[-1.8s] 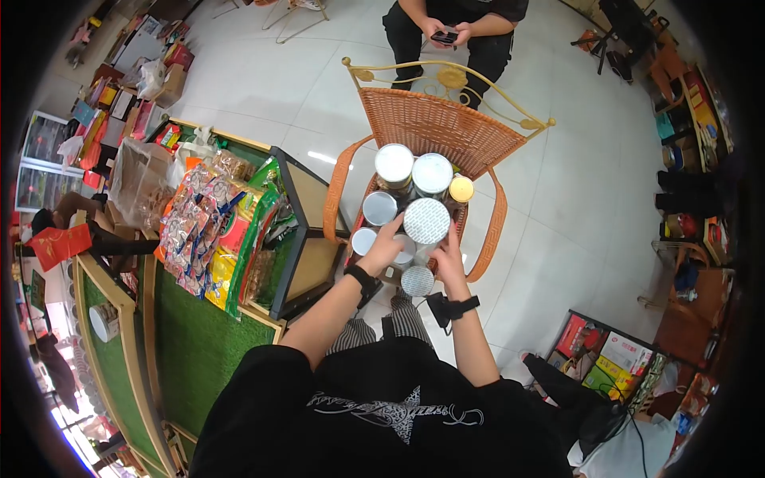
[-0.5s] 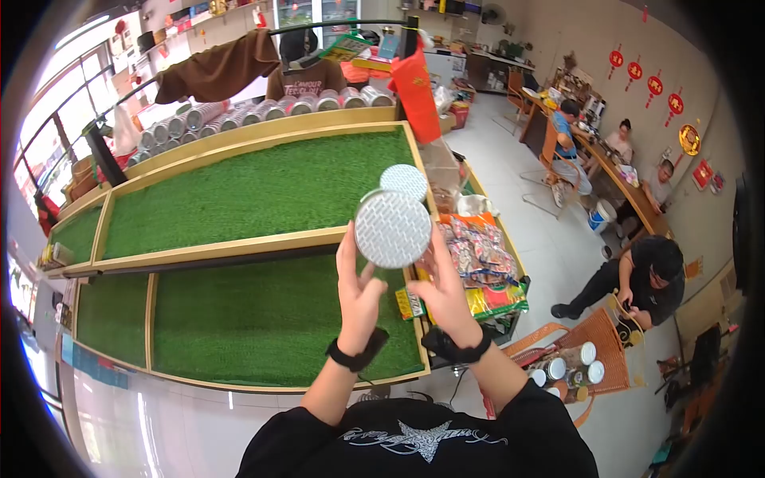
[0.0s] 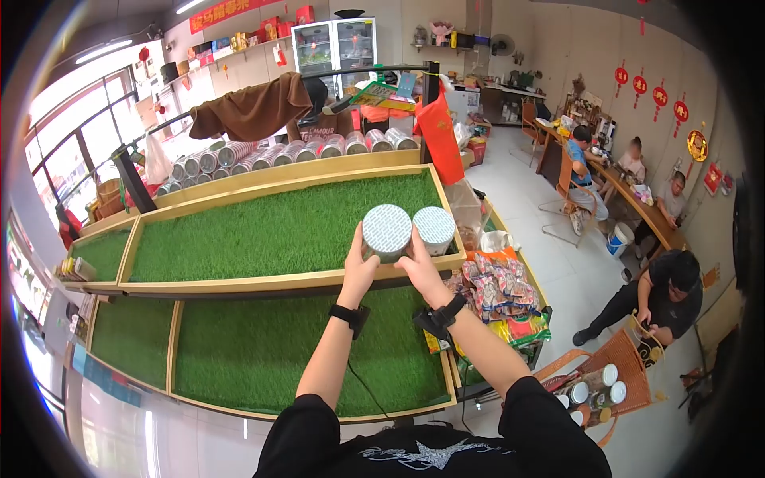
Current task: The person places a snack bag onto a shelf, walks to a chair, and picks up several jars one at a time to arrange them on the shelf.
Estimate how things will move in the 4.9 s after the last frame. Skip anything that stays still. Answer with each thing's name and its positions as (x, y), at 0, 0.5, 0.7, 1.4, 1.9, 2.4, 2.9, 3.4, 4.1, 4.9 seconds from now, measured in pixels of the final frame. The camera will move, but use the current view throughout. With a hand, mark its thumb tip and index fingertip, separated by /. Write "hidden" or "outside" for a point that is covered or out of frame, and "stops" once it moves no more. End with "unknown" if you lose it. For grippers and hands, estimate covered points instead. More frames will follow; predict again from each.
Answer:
wide jar with patterned foil lid: (546, 448) (546, 448) (546, 448) (546, 448) (546, 448) (537, 452) (548, 453) (562, 365) (435, 172) (422, 197)
left hand: (374, 259)/(360, 222) (379, 255)/(364, 227) (383, 258)/(358, 231) (556, 382)/(564, 369) (558, 434)/(556, 435) (536, 450)/(537, 445) (537, 455)/(545, 443) (541, 385)/(549, 352) (412, 200)/(420, 158) (414, 184)/(410, 195)
right hand: (398, 261)/(411, 223) (394, 268)/(410, 234) (416, 287)/(424, 254) (582, 400)/(580, 392) (576, 453)/(575, 452) (533, 461)/(538, 460) (546, 463)/(555, 459) (562, 389)/(579, 369) (454, 189)/(452, 157) (434, 194)/(431, 196)

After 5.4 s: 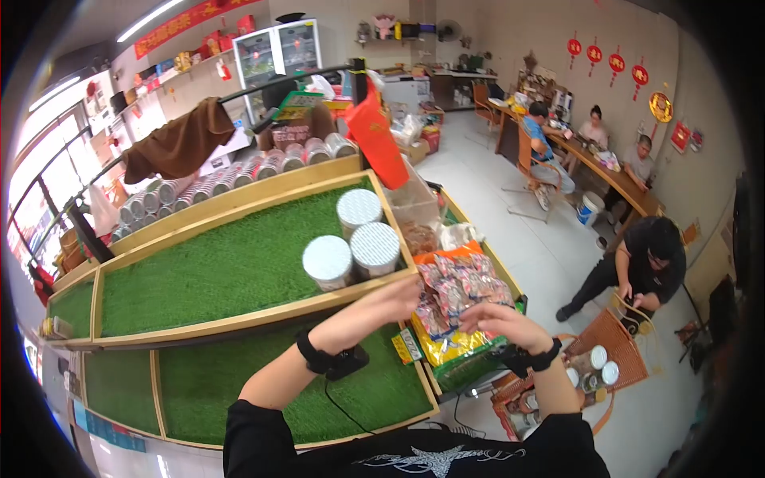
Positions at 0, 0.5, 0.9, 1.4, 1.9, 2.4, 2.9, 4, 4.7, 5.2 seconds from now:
wide jar with patterned foil lid: (534, 435) (534, 435) (534, 435) (532, 437) (532, 438) (536, 442) (521, 363) (313, 215) (318, 221) (318, 221)
left hand: (409, 301)/(414, 274) (534, 364)/(538, 354) (547, 412)/(541, 414) (531, 434)/(527, 436) (527, 437)/(521, 438) (523, 447)/(531, 430) (497, 394)/(502, 359) (294, 217)/(295, 207) (370, 287)/(362, 247) (513, 369)/(524, 350)
right hand: (478, 322)/(463, 315) (585, 373)/(579, 363) (598, 422)/(595, 418) (528, 443)/(528, 444) (530, 444)/(529, 446) (532, 453)/(539, 451) (522, 388)/(539, 366) (328, 220)/(325, 215) (464, 307)/(450, 295) (562, 411)/(560, 400)

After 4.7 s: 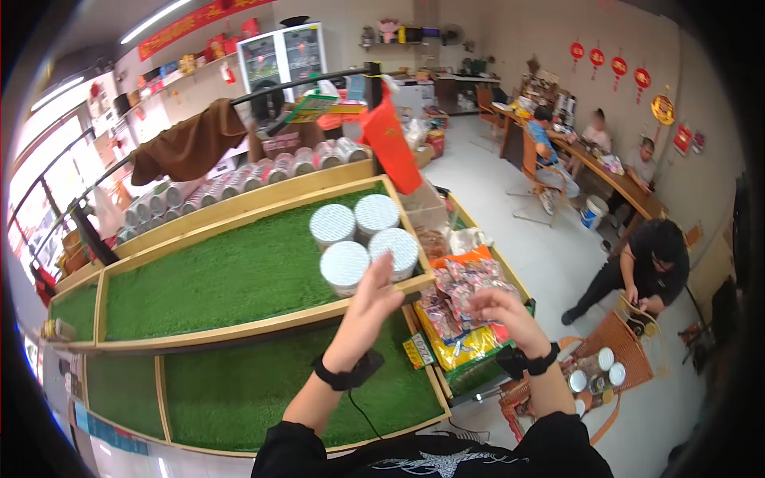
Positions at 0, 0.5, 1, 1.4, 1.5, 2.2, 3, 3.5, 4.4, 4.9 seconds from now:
clear jar with white lid: (571, 410) (571, 410) (571, 410) (571, 410) (571, 410) (572, 409) (564, 414) (603, 393) (405, 443) (323, 405)
left hand: (395, 292)/(386, 253) (530, 370)/(539, 352) (599, 381)/(602, 372) (620, 386)/(617, 380) (622, 386)/(619, 385) (586, 400)/(577, 402) (568, 414)/(567, 411) (597, 409)/(603, 375) (415, 463)/(389, 423) (335, 426)/(301, 387)
right hand: (484, 311)/(470, 299) (574, 411)/(572, 401) (618, 420)/(618, 412) (638, 422)/(637, 415) (636, 427)/(635, 421) (574, 422)/(585, 414) (566, 418)/(583, 406) (605, 402)/(618, 378) (409, 470)/(410, 425) (320, 438)/(312, 383)

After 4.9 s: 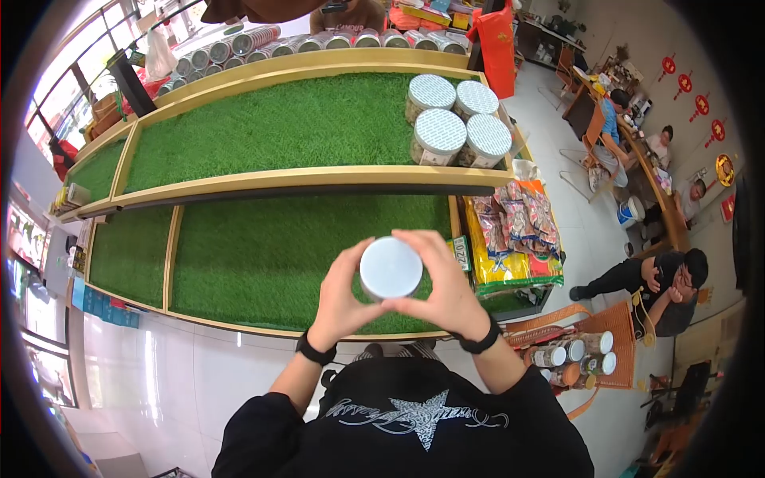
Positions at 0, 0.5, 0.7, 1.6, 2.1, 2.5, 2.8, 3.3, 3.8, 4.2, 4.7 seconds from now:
clear jar with white lid: (391, 269) (397, 119) (394, 125) stops
left hand: (392, 300)/(372, 242) (404, 151)/(381, 104) (402, 153)/(381, 110) (339, 241)/(319, 202) (348, 306)/(336, 280) (426, 325)/(422, 295) (521, 375)/(525, 346) (563, 411)/(571, 387) (581, 383)/(586, 365) (550, 360)/(556, 343) (545, 359)/(557, 346)
right hand: (387, 305)/(400, 233) (397, 141)/(410, 93) (394, 138)/(407, 97) (483, 242)/(468, 240) (511, 331)/(495, 325) (547, 380)/(540, 372) (574, 435)/(572, 428) (573, 466)/(571, 461) (587, 419)/(590, 414) (557, 372)/(570, 365) (549, 365)/(563, 354)

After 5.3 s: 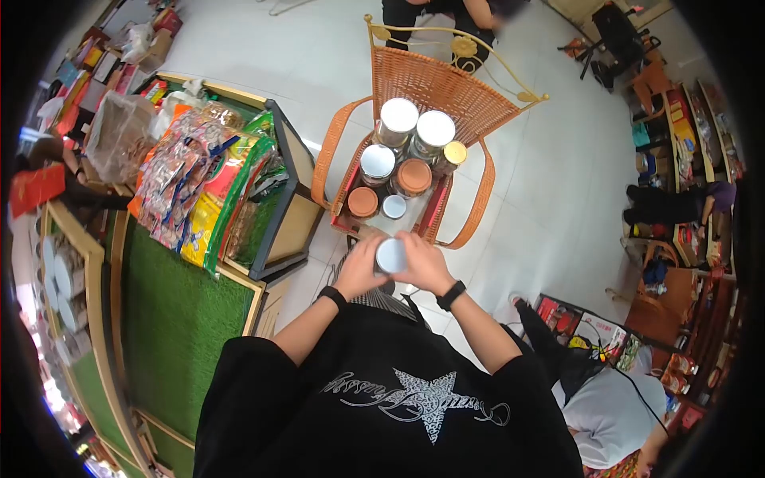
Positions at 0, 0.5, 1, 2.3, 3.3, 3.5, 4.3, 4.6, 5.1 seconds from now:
clear jar with white lid: (390, 256) (384, 326) (267, 378) (74, 366) stops
left hand: (386, 274)/(382, 237) (389, 358)/(366, 311) (288, 399)/(249, 364) (84, 364)/(75, 361) (182, 405)/(156, 381) (203, 404)/(176, 375) (341, 386)/(316, 348) (376, 377)/(370, 341) (394, 293)/(394, 258)
right hand: (395, 274)/(399, 235) (384, 361)/(391, 315) (269, 412)/(247, 373) (80, 384)/(60, 362) (206, 380)/(205, 371) (228, 385)/(226, 376) (398, 397)/(398, 383) (423, 387)/(421, 374) (419, 297)/(424, 281)

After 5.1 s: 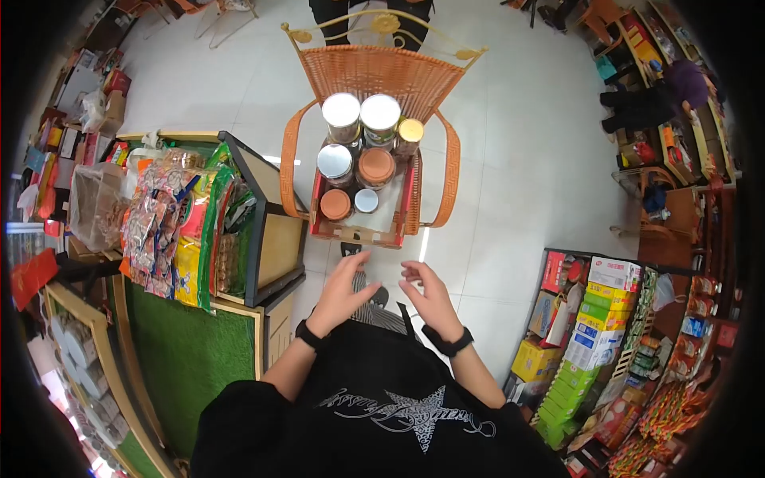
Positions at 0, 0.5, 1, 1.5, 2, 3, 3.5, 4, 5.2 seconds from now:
clear jar with white lid: (366, 202) (367, 205) (370, 218) (359, 303) (265, 393) (138, 477) (120, 444) stops
left hand: (376, 287)/(367, 252) (364, 214)/(355, 202) (357, 234)/(359, 218) (360, 319)/(339, 282) (286, 405)/(248, 385) (147, 473)/(132, 476) (130, 443)/(116, 438) (148, 461)/(139, 460) (320, 400)/(321, 379)
right hand: (401, 285)/(404, 268) (366, 220)/(380, 198) (368, 227)/(379, 202) (361, 325)/(365, 286) (274, 418)/(246, 388) outside (130, 460)/(107, 446) (137, 449)/(127, 441) (412, 405)/(412, 396)

